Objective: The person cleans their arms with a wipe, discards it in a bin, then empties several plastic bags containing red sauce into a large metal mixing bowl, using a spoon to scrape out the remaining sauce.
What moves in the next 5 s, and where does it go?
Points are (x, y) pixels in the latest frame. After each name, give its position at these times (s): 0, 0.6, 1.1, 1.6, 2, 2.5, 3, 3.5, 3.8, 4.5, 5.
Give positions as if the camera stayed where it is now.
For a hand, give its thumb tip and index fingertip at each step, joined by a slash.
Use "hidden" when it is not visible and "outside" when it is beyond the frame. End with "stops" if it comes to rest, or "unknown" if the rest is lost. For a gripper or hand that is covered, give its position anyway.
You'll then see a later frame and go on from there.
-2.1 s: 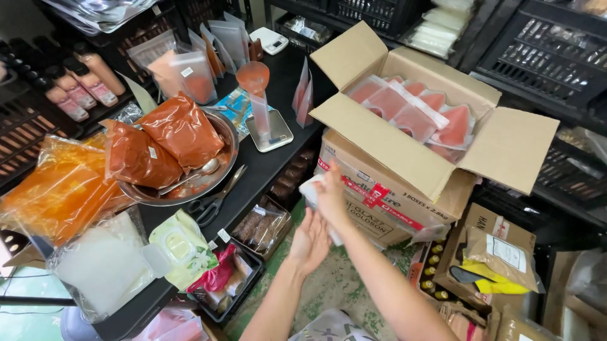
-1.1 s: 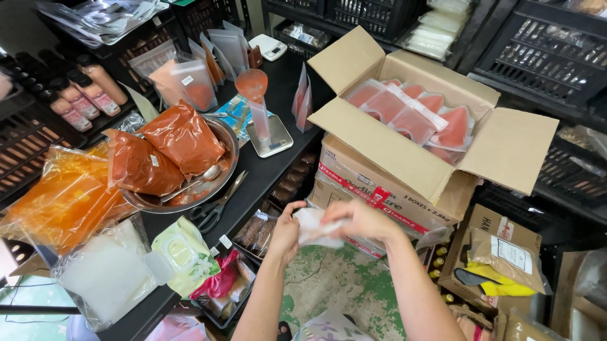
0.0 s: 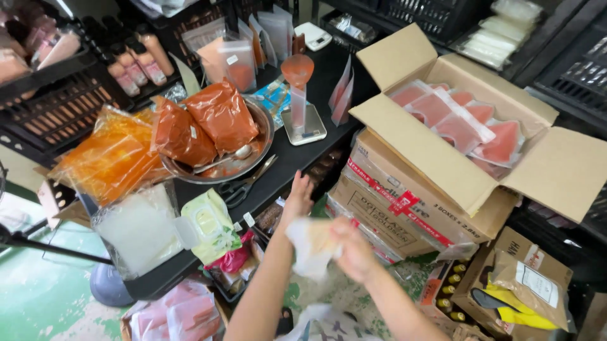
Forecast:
orange-stained wet wipe: (313, 246) (285, 233) (306, 250) (347, 265) (335, 265) (341, 266) (341, 269) (346, 274) (348, 278) (314, 285) (263, 258)
left hand: (304, 179)/(299, 171) (292, 173)/(289, 170) (303, 180)/(297, 175) (196, 219)/(200, 216) (205, 218)/(207, 219) (207, 220)/(213, 229) (211, 224)/(214, 230) (209, 225)/(213, 231) (207, 228)/(214, 228) (214, 232)/(219, 231) (218, 218)/(215, 223)
right hand: (330, 232)/(330, 229) (297, 262)/(311, 267) (336, 232)/(310, 223) (336, 231)/(339, 236) (321, 234)/(326, 238) (329, 235)/(334, 238) (329, 238)/(331, 243) (333, 243)/(338, 245) (338, 246)/(344, 251) (300, 255)/(303, 260) (247, 236)/(250, 235)

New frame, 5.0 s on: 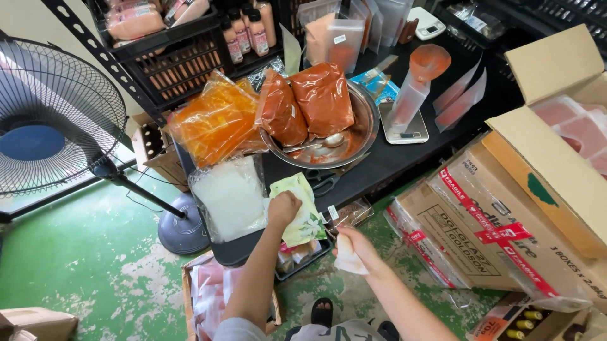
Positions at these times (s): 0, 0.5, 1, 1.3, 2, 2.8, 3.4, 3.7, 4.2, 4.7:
orange-stained wet wipe: (349, 257) (342, 228) (406, 249) (437, 262) (442, 245) (423, 207) (413, 186) (433, 174) (432, 155) (473, 253)
white wet wipe: hidden (317, 185) (369, 222) (452, 248) outside (414, 255) (534, 276) (592, 338) (439, 275) (428, 239)
left hand: (297, 201)/(292, 205) (298, 167)/(305, 167) (370, 229)/(372, 218) (466, 278)/(461, 269) outside (416, 219)/(420, 226) (548, 327)/(557, 299) outside (439, 235)/(445, 242) (408, 192)/(417, 184)
right hand: (336, 230)/(338, 229) (333, 197)/(333, 179) (386, 207)/(382, 206) (428, 205)/(418, 210) (442, 208)/(430, 213) (429, 198)/(408, 204) (444, 165)/(431, 170) (469, 160)/(450, 159) (459, 136)/(441, 136) (442, 230)/(432, 217)

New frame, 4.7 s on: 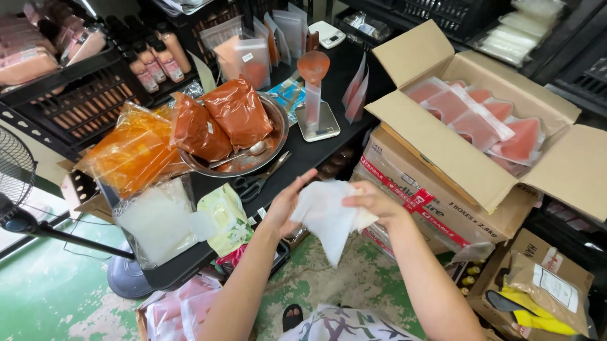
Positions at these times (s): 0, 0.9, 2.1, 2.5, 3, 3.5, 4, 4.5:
orange-stained wet wipe: (363, 218) hidden hidden hidden hidden hidden (376, 194) (377, 193)
white wet wipe: (328, 215) (284, 227) (321, 187) (369, 197) (326, 205) (339, 179) (323, 207) (349, 199)
left hand: (304, 178)/(315, 170) (323, 180)/(327, 167) (317, 178)/(314, 172) (397, 215)/(410, 207) (335, 192)/(335, 189) (343, 192)/(355, 184) (307, 185)/(321, 188) (333, 179)/(360, 176)
right hand: (334, 204)/(329, 195) (281, 249)/(287, 248) (341, 192)/(335, 190) (334, 171)/(329, 162) (348, 174)/(338, 165) (321, 202)/(322, 199) (375, 174)/(359, 165) (386, 181)/(371, 149)

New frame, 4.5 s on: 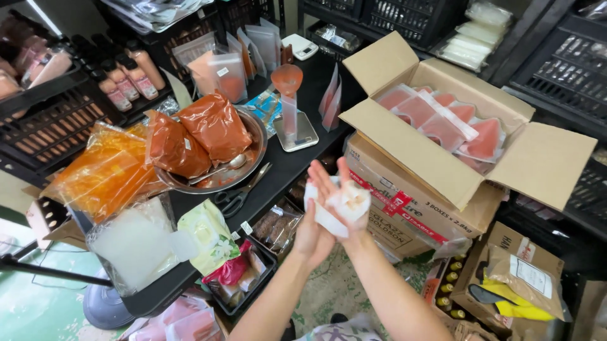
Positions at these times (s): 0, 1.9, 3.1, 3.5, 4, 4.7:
orange-stained wet wipe: (352, 201) hidden hidden hidden outside outside
white wet wipe: (325, 208) hidden hidden hidden (514, 318) outside
left hand: (309, 190)/(335, 184) (323, 199)/(346, 191) (268, 213)/(289, 209) (340, 217)/(360, 218) (502, 312)/(495, 320) outside
right hand: (359, 189)/(343, 158) (337, 198)/(323, 177) (295, 229)/(284, 214) (367, 218)/(366, 195) outside/(558, 328) outside

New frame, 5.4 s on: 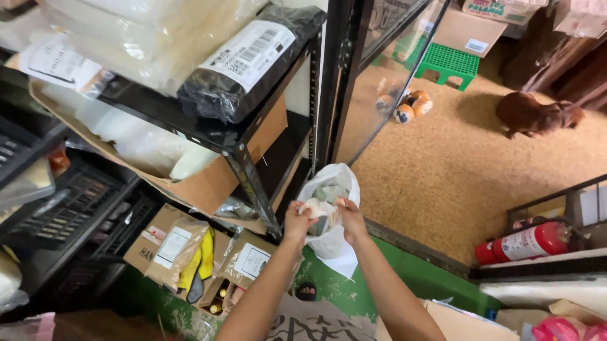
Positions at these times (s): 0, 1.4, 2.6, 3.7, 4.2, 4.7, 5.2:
orange-stained wet wipe: (330, 212) outside outside outside (314, 275) hidden hidden
left hand: (309, 207)/(305, 204) outside outside outside outside (257, 299)/(282, 303) outside
right hand: (336, 201)/(338, 197) outside outside outside (319, 274)/(328, 270) (332, 237)/(310, 238) outside

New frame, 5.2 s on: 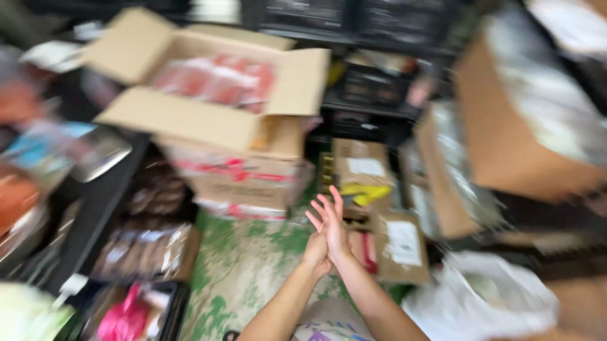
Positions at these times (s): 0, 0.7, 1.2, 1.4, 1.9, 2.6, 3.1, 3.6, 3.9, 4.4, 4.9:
light green wet wipes pack: (28, 313) (28, 313) (28, 313) (28, 313) (28, 313) (32, 304) (40, 309) (36, 308) outside outside outside
left hand: (327, 219)/(313, 214) (95, 276)/(108, 255) outside/(0, 225) outside/(23, 229) outside/(24, 263) (30, 312)/outside (65, 299)/(51, 303) (34, 309)/(32, 308) outside outside outside
right hand: (327, 204)/(327, 190) (48, 291)/(29, 268) outside outside (16, 273)/outside (20, 307)/(37, 272) (38, 292)/(54, 285) (32, 295)/(27, 291) outside outside outside

